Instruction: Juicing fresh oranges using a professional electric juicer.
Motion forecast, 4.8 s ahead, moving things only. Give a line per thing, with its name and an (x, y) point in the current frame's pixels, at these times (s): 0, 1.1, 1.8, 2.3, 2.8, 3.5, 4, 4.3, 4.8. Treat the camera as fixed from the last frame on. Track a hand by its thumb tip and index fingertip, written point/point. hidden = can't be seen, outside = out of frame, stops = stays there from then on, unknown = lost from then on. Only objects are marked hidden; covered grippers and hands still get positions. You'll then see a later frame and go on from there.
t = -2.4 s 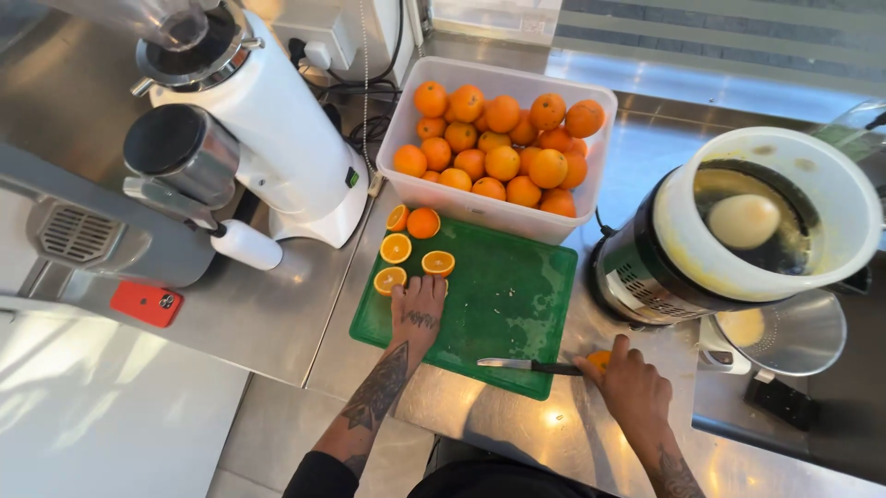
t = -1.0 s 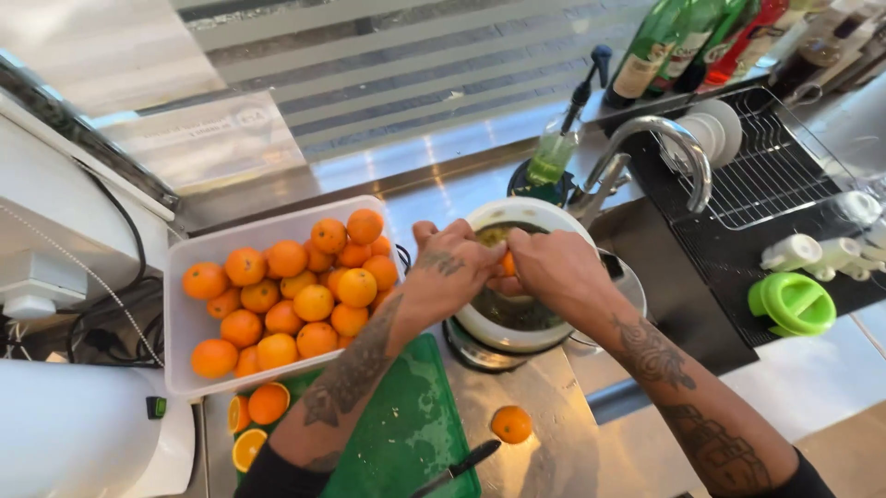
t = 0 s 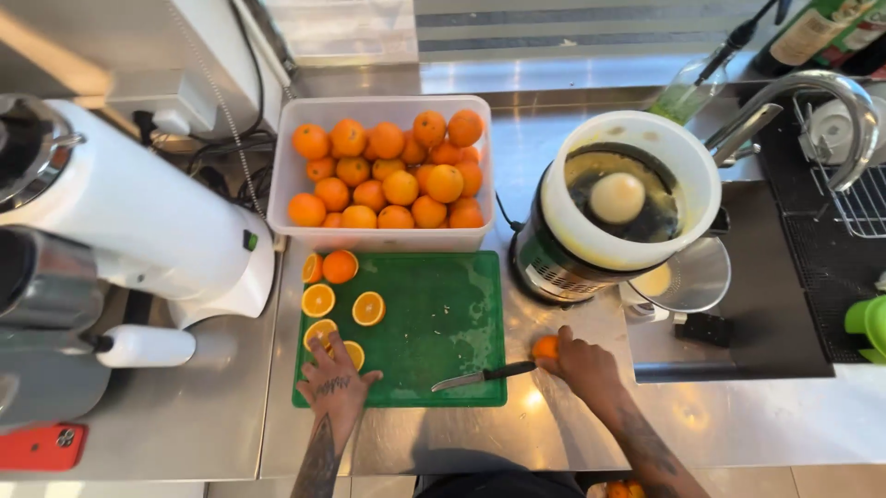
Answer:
orange half: (547, 349) (557, 357) (557, 357) (557, 357) (557, 357) (557, 357) outside outside hidden
orange half: (350, 356) (631, 172) (608, 171) (611, 203) (837, 387) hidden hidden hidden hidden
orange half: (320, 333) (320, 333) (320, 333) (320, 333) (320, 333) (332, 347) (478, 370) (634, 409) (655, 194)
left hand: (381, 377)/(329, 330) (593, 186)/(636, 143) (594, 178)/(618, 163) (611, 187)/(622, 188) (396, 308)/(352, 278) (360, 357)/(308, 330) (490, 393)/(467, 351) (623, 432)/(631, 384) (639, 216)/(676, 166)
right hand: (539, 360)/(568, 342) (599, 198)/(658, 154) (587, 198)/(624, 177) (592, 211)/(639, 194) (754, 358)/(801, 357) (574, 410)/(578, 357) outside outside (631, 222)/(684, 175)

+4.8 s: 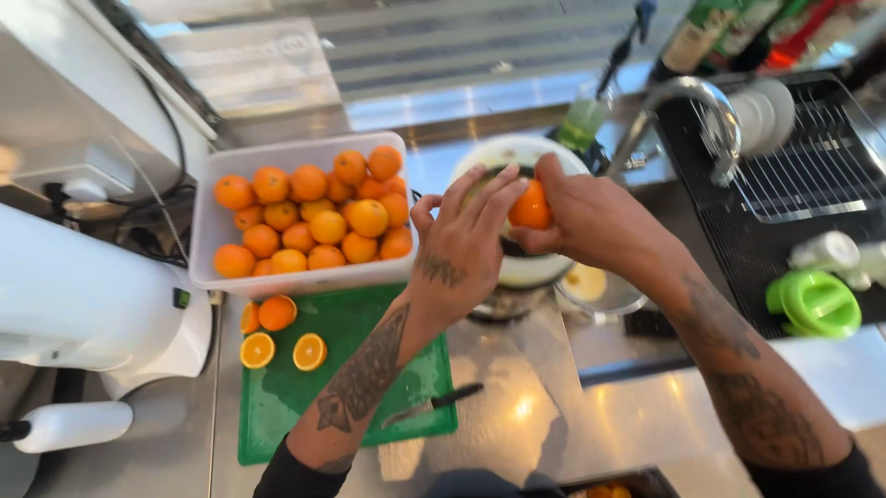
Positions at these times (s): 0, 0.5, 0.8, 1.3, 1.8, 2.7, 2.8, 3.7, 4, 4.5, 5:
orange half: (530, 205) (509, 179) (510, 188) (565, 202) (502, 362) (511, 350) (511, 350) (511, 350) hidden hidden hidden
orange half: (309, 351) (309, 351) (309, 351) (309, 351) (317, 346) (531, 196) (531, 196) (553, 293) (515, 356) (513, 346) (513, 346)
orange half: (277, 313) (277, 313) (277, 313) (277, 313) (277, 313) (277, 313) (277, 313) (277, 313) (297, 305) (416, 318) (457, 286)
left hand: (506, 229)/(518, 180) (499, 180)/(508, 170) (503, 191)/(504, 189) (432, 229)/(415, 196) (336, 349)/(283, 346) (507, 191)/(524, 171) (506, 186)/(516, 180) (355, 263)/(338, 264) (308, 327)/(268, 301) (404, 342)/(391, 301) (431, 354)/(390, 305)
right hand: (508, 234)/(552, 184) (506, 207)/(530, 175) (497, 206)/(534, 180) (544, 228)/(572, 214) (488, 372)/(528, 351) (513, 216)/(541, 179) (513, 215)/(538, 178) (532, 308)/(569, 283) (500, 367)/(535, 348) (404, 342)/(421, 296) (424, 308)/(457, 256)

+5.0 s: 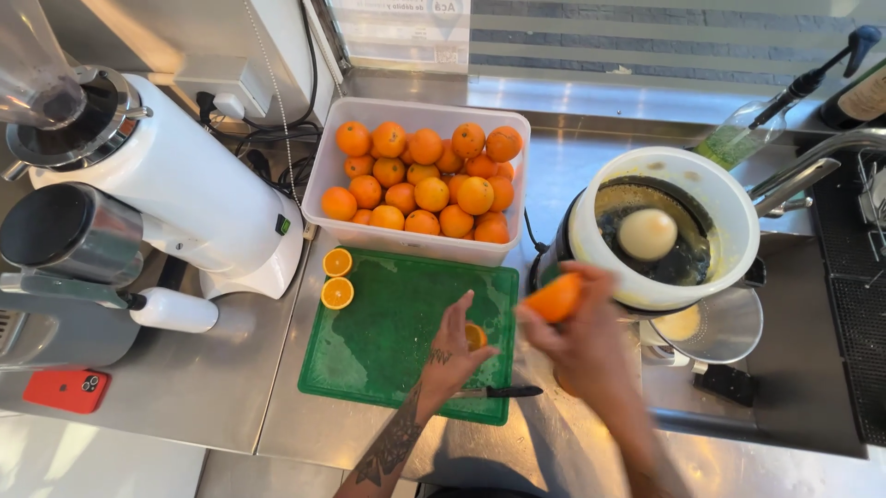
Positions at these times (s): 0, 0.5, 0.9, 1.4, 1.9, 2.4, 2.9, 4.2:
orange half: (554, 297) (649, 214) (655, 226) (655, 215) (575, 367) (577, 369) (577, 369) hidden
orange half: (473, 336) (473, 336) (473, 336) (473, 336) (459, 324) (649, 264) (649, 212) (576, 379)
left hand: (497, 352)/(468, 292) (630, 226)/(644, 194) (649, 207)/(641, 214) (640, 211)/(631, 212) (467, 352)/(462, 310) (648, 303)/(638, 250) (636, 216)/(628, 217) (364, 301)/(330, 293)
right hand: (525, 313)/(568, 269) (626, 236)/(679, 202) (646, 232)/(678, 212) (643, 228)/(678, 205) (563, 368)/(598, 365) (615, 287)/(647, 247) (626, 238)/(671, 211) (553, 373)/(603, 368)

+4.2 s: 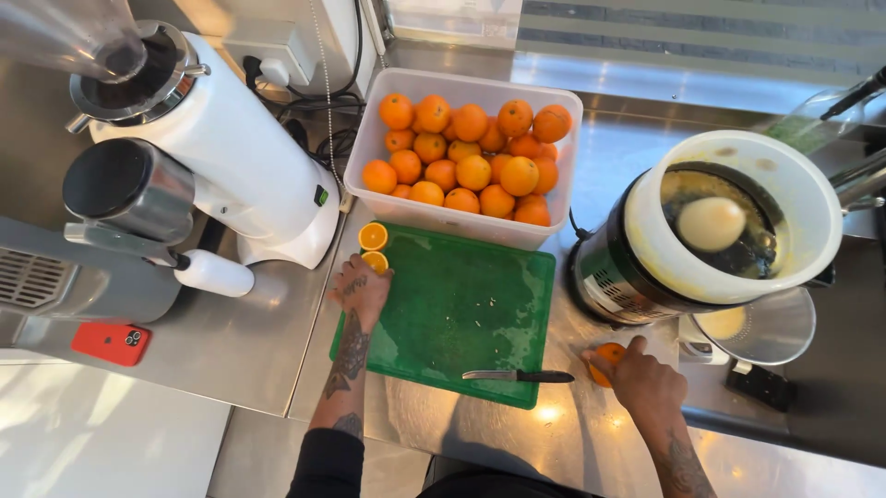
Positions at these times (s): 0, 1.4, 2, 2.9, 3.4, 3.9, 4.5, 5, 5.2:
orange half: (606, 362) (626, 328) hidden hidden hidden hidden hidden hidden hidden
orange half: (374, 261) (710, 186) (619, 343) (647, 343) (647, 343) (647, 343) (647, 343) (633, 354) (713, 493)
orange half: (372, 235) (372, 235) (375, 215) (531, 293) (710, 202) (689, 209) (712, 178) (736, 476) outside
left hand: (393, 273)/(360, 263) (694, 195)/(696, 193) (402, 189)/(353, 186) (555, 321)/(541, 261) (701, 191)/(747, 157) (702, 193)/(683, 202) (720, 175)/(724, 150) (618, 383)/(649, 346) (682, 497)/(732, 465)
right hand: (584, 355)/(635, 353) (675, 209)/(732, 197) (610, 349)/(650, 344) (599, 322)/(610, 313) (707, 210)/(767, 187) (682, 216)/(736, 197) (709, 195)/(763, 180) (753, 482)/(776, 486) outside

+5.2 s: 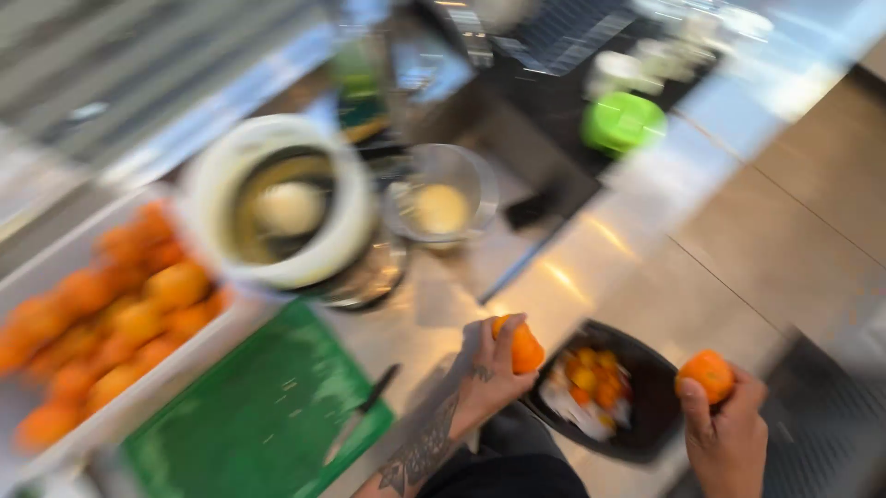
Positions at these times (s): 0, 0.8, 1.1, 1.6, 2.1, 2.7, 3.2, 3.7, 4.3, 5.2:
black-handled knife: (361, 412) (361, 412) (357, 416) (369, 347) (277, 387) (308, 371) (312, 381) (344, 361) (248, 420) (298, 385)
whole orange: (177, 285) (177, 285) (189, 264) (169, 376) (265, 378) (268, 373) (240, 367) stops
whole orange: (132, 208) (132, 208) (132, 208) (132, 208) (132, 208) (132, 208) (132, 208) (72, 233) (199, 441) (107, 460)
left hand: (520, 359)/(517, 310) (412, 439)/(412, 407) (186, 296)/(154, 277) (183, 403)/(94, 386) (274, 400)/(240, 393) (284, 399)/(254, 388) (173, 353)/(138, 356) (126, 252)/(58, 228) (239, 438)/(197, 437) (187, 395)/(130, 395)
right hand: (666, 380)/(701, 370) (450, 413)/(433, 391) (390, 406)/(369, 394) (402, 366)/(397, 347) (306, 399)/(324, 390) (332, 381)/(340, 374) (336, 392)/(346, 382) (375, 379)/(386, 370) (283, 427)/(298, 417) (320, 391)/(327, 383)

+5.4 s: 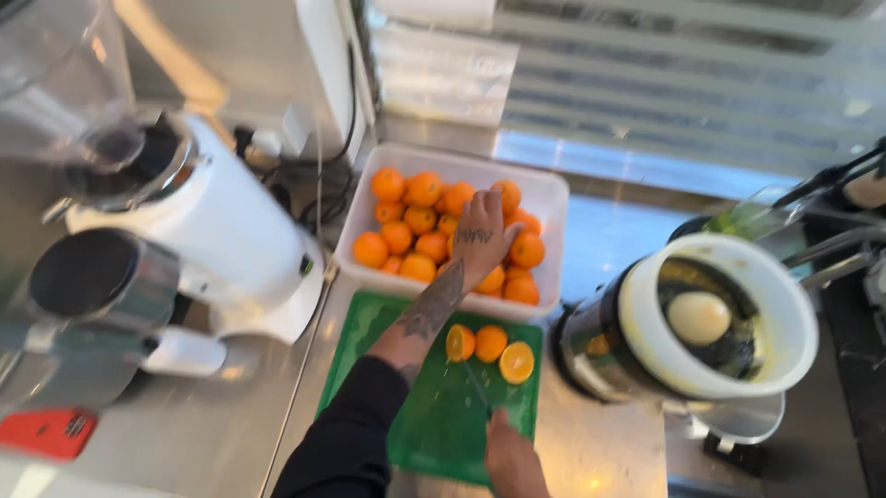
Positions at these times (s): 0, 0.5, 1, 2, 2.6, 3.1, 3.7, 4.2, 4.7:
black-handled knife: (479, 389) (515, 418) (483, 405) (480, 431) (507, 394) (469, 405) (471, 405) (484, 411) (494, 399)
whole orange: (504, 196) (472, 322) (464, 387) (465, 401) (472, 364) stops
whole orange: (458, 198) (458, 198) (458, 198) (458, 198) (467, 203) (451, 401) (458, 397) (471, 412) (471, 412)
left hand: (519, 229)/(499, 194) (476, 346)/(453, 309) (467, 414)/(447, 382) (464, 409)/(450, 374) (462, 218)/(468, 188) (463, 419)/(437, 393) (452, 413)/(451, 384) (474, 402)/(467, 361) (468, 277)/(467, 234)
right hand: (490, 430)/(501, 414) (516, 459)/(530, 456) (499, 447)/(510, 449) (493, 475)/(499, 455) (515, 435)/(527, 435) (483, 451)/(495, 452) (481, 439)/(482, 430) (488, 435)/(496, 432) (505, 439)/(517, 439)

